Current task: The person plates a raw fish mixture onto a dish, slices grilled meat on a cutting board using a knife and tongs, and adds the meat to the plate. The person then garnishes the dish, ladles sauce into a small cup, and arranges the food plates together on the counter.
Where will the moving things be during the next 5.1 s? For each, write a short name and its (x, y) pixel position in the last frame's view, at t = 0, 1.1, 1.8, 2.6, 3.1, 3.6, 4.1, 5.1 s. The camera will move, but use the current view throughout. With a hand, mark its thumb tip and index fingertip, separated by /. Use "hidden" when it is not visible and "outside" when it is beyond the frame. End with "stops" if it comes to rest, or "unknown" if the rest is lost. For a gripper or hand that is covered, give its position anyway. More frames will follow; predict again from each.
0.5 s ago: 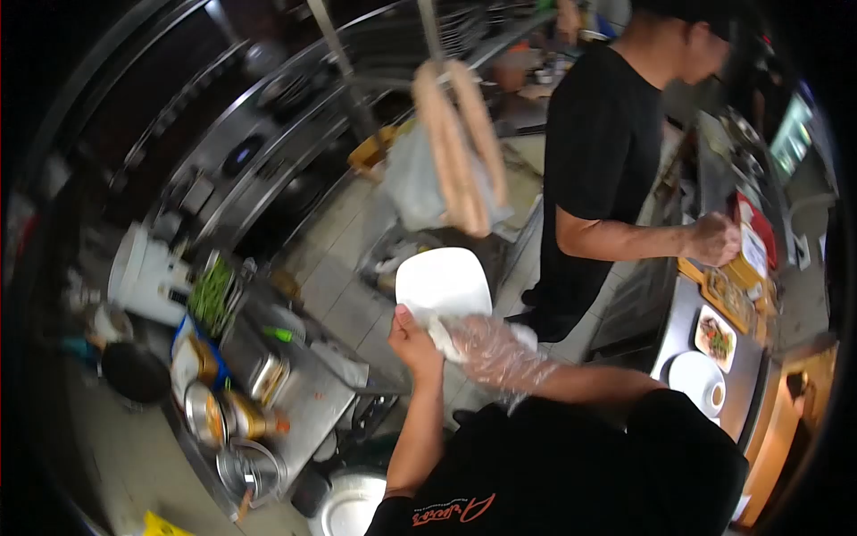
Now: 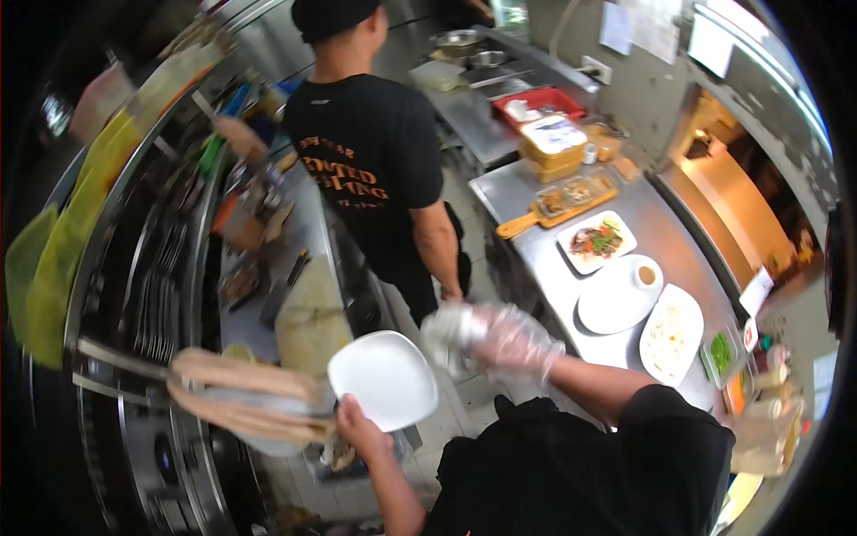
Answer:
small white square plate: (383, 381) (670, 242) (671, 251) stops
white cloth towel: (455, 335) (620, 413) (711, 443) outside hidden hidden hidden hidden
white dish of rice: (671, 335) (671, 335) (671, 335) (671, 335) (671, 335) (671, 335) (671, 335) (659, 354)
left hand: (349, 393)/(364, 388) (655, 229)/(648, 232) (723, 420)/(733, 404) outside unknown
right hand: (457, 360)/(443, 342) (636, 405)/(635, 399) (736, 456)/(729, 443) unknown

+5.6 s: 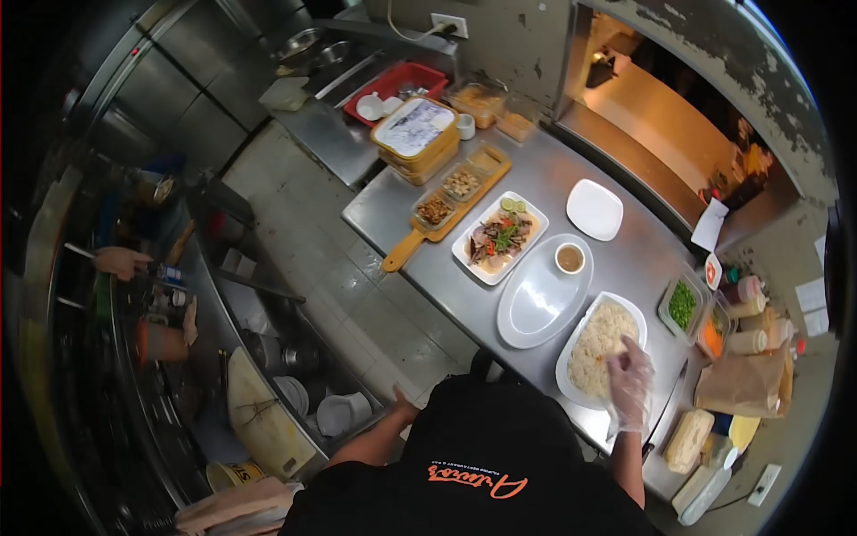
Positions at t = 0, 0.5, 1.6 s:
left hand: (428, 394)/(418, 388) (405, 266)/(392, 246) (219, 398)/(224, 405)
right hand: (609, 358)/(623, 340) (458, 347)/(464, 326) (267, 228)/(272, 223)

